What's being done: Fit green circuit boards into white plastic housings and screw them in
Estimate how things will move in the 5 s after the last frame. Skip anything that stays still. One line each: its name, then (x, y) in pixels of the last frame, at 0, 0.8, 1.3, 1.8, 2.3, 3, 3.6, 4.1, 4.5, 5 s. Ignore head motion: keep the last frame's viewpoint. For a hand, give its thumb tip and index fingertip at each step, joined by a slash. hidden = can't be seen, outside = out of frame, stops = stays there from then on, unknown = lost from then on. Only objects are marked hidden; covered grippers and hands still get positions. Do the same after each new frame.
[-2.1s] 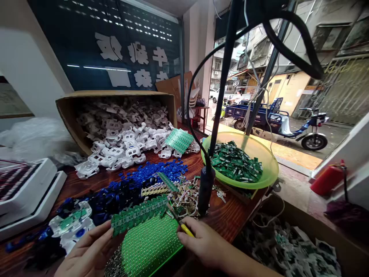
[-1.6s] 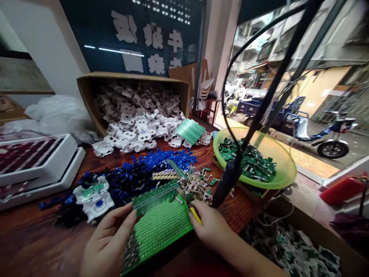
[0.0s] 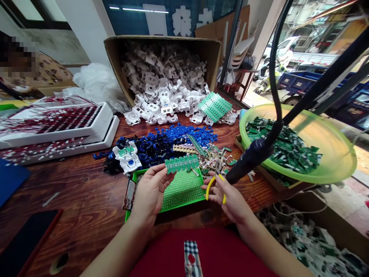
yellow-handled pliers: (217, 178) (208, 183) (213, 181) (208, 186) (214, 180) (208, 187) (218, 178) (207, 187) (206, 187) (215, 182)
green circuit board strip: (182, 163) (186, 164) (186, 163) (189, 164) (191, 167) stops
left hand: (168, 168)/(165, 166) (173, 171)/(170, 168) (175, 167)/(172, 165) (179, 168)/(175, 166) (183, 171)/(180, 167) (183, 170)/(180, 167) (184, 169)/(181, 168) stops
right hand: (216, 177)/(208, 175) (204, 190)/(205, 192) (211, 182)/(204, 180) (205, 190)/(201, 192) (209, 184)/(208, 182) (205, 191)/(201, 190) (215, 179)/(211, 173) (204, 192)/(199, 186) (201, 193)/(202, 173) (215, 181)/(209, 179)

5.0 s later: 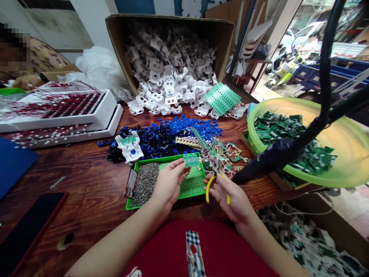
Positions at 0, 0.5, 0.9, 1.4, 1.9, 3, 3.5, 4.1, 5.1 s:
yellow-handled pliers: (216, 177) (211, 204) (217, 192) (210, 187) (211, 187) (223, 177) (209, 191) (210, 189) (211, 188)
left hand: (188, 163)/(184, 160) (183, 165)/(179, 162) (184, 167)/(179, 163) (188, 168)/(185, 163) (191, 170)/(188, 167) (192, 168)/(189, 163) (194, 167)/(191, 163) (194, 168)/(191, 164) (197, 167)/(194, 163)
right hand: (217, 176)/(211, 174) (216, 214)/(202, 200) (210, 205)/(207, 200) (203, 196)/(205, 198) (205, 193)/(209, 198) (228, 175)/(211, 181) (204, 199)/(204, 202) (205, 196)/(205, 202) (206, 195)/(207, 199)

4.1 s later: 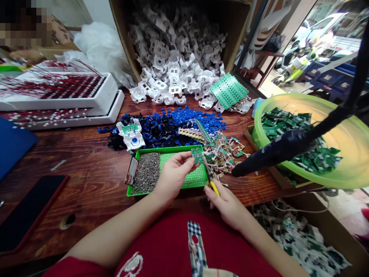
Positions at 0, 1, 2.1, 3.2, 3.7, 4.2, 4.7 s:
yellow-handled pliers: (212, 182) (212, 180) (219, 177) hidden (221, 172) stops
green circuit board strip: (204, 132) (204, 132) (204, 132) (203, 125) (198, 126) (194, 135) (198, 134)
right hand: (206, 188)/(205, 194) (208, 187)/(208, 191) (217, 187)/(206, 180) unknown

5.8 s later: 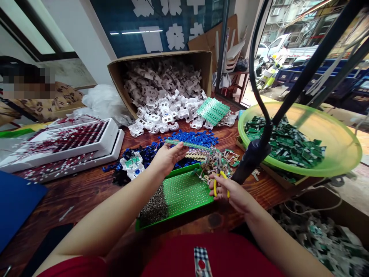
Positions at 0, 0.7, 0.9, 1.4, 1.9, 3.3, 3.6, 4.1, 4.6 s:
yellow-handled pliers: (220, 175) (226, 171) (218, 175) (209, 184) (210, 181) (214, 184) (216, 185) (214, 186) (213, 190)
green circuit board strip: (188, 146) (197, 132) (177, 144) (169, 166) (173, 172) stops
left hand: (184, 144)/(179, 144) (193, 132)/(190, 131) (171, 149)/(169, 148) (164, 175)/(161, 169) (174, 183)/(164, 169) (192, 184)/(192, 177) (205, 175)/(204, 165) (204, 174)/(198, 160) (200, 176)/(197, 159)
right hand: (214, 175)/(210, 178) (218, 173)/(217, 170) (213, 179)/(209, 178) (209, 188)/(202, 193) (206, 187)/(210, 194) (211, 188)/(211, 195) (212, 192)/(211, 197) (209, 193)/(210, 199) (208, 195)/(212, 201)

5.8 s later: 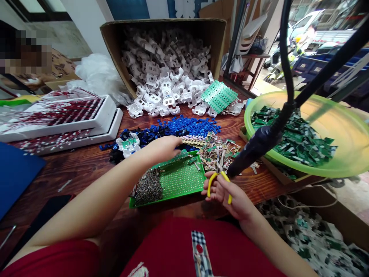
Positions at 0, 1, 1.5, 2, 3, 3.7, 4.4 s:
yellow-handled pliers: (220, 174) (203, 177) (206, 176) (208, 175) (214, 173) (213, 172) (219, 167)
green circuit board strip: (172, 158) (175, 149) (180, 155) (184, 156) (193, 150) (195, 150) (198, 145)
left hand: (183, 153)/(184, 147) (170, 159)/(170, 142) (175, 165)/(176, 148) (179, 166)/(177, 152) (191, 160)/(193, 143) (191, 161)/(191, 147) (196, 155)/(198, 139)
right hand: (219, 175)/(208, 176) (197, 184)/(196, 184) (200, 181)/(202, 188) (202, 179)/(208, 185) (207, 175)/(205, 179) (207, 176)/(211, 183) (219, 166)/(207, 170)

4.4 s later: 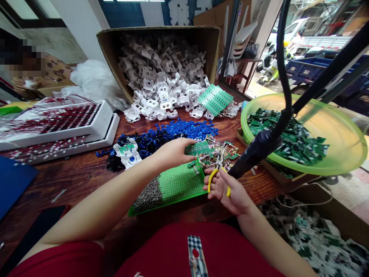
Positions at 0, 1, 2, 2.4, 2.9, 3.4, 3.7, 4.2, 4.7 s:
green circuit board strip: (197, 148) (203, 150) (204, 151) (200, 150) (202, 149) stops
left hand: (196, 158)/(197, 142) (202, 160)/(202, 145) (201, 159)/(201, 150) (204, 158)/(203, 142) (205, 158)/(204, 144) (206, 155)/(201, 150) (208, 158)/(206, 138) (203, 161)/(206, 139) (201, 159)/(202, 147)
right hand: (219, 169)/(207, 173) (215, 173)/(211, 181) (208, 177)/(216, 181) (222, 169)/(211, 178) (207, 177)/(206, 184) (209, 174)/(213, 179) (211, 173)/(204, 178) (209, 177)/(210, 185) (209, 176)/(216, 180)

